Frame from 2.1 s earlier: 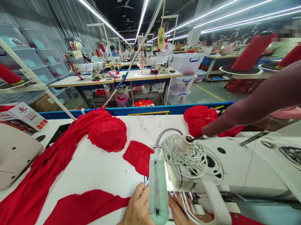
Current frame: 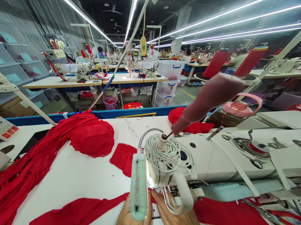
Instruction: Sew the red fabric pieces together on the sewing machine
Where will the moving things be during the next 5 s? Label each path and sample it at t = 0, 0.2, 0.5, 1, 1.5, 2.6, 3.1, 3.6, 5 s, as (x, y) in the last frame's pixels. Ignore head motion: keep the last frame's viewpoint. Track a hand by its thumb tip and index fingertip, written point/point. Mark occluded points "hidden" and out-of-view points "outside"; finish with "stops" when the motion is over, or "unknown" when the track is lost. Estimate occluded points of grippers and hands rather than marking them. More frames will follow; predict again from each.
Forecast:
left hand: (146, 206)/(149, 196) (145, 205)/(149, 196) (145, 208)/(148, 198) (144, 209)/(144, 203) (145, 203)/(148, 195) unknown
right hand: (161, 200)/(152, 191) (160, 201)/(152, 192) (158, 202)/(151, 190) (158, 201)/(151, 189) (161, 204)/(153, 196) (162, 201)/(157, 197) (159, 201)/(151, 191) (159, 201)/(150, 189) (159, 204)/(150, 195)

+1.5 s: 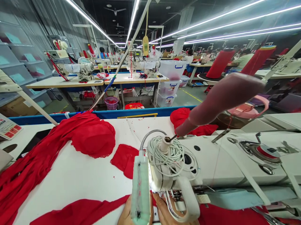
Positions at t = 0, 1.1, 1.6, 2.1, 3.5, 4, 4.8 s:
long red fabric piece: (154, 200) (154, 199) (154, 200) (153, 201) (149, 204) (143, 202) (153, 211)
small red fabric piece: (125, 159) (125, 159) (125, 159) (125, 159) (125, 159) (127, 168) (129, 186)
right hand: (163, 207)/(155, 198) (164, 204)/(158, 200) (160, 204)/(153, 194) (161, 204)/(152, 191) (160, 208)/(151, 198) (161, 207)/(152, 198) (160, 208)/(154, 201)

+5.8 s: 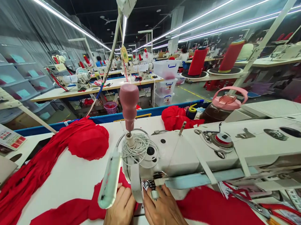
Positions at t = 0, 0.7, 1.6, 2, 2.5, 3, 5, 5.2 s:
long red fabric piece: (137, 205) (137, 205) (139, 208) (143, 199) (142, 201) (142, 194) (138, 192) (141, 198)
small red fabric piece: (118, 187) (121, 188) (120, 190) (110, 198) (115, 194) (112, 187) hidden (111, 186)
left hand: (129, 200)/(137, 193) (131, 199)/(138, 189) (132, 201)/(140, 193) (136, 203)/(143, 191) (128, 208)/(140, 194) (125, 196)/(140, 188) unknown
right hand: (148, 199)/(144, 198) (150, 199)/(148, 204) (149, 200)/(144, 196) (153, 197)/(147, 199) (150, 197)/(141, 192) (151, 197)/(141, 188) (157, 212)/(139, 202) (154, 220)/(139, 204)

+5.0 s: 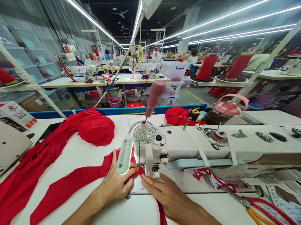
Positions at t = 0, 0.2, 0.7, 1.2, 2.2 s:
long red fabric piece: (140, 174) (142, 179) (142, 182) stops
right hand: (155, 192)/(141, 182) (152, 198)/(140, 184) (151, 197)/(142, 190) (151, 198)/(142, 185) (147, 191)/(145, 194)

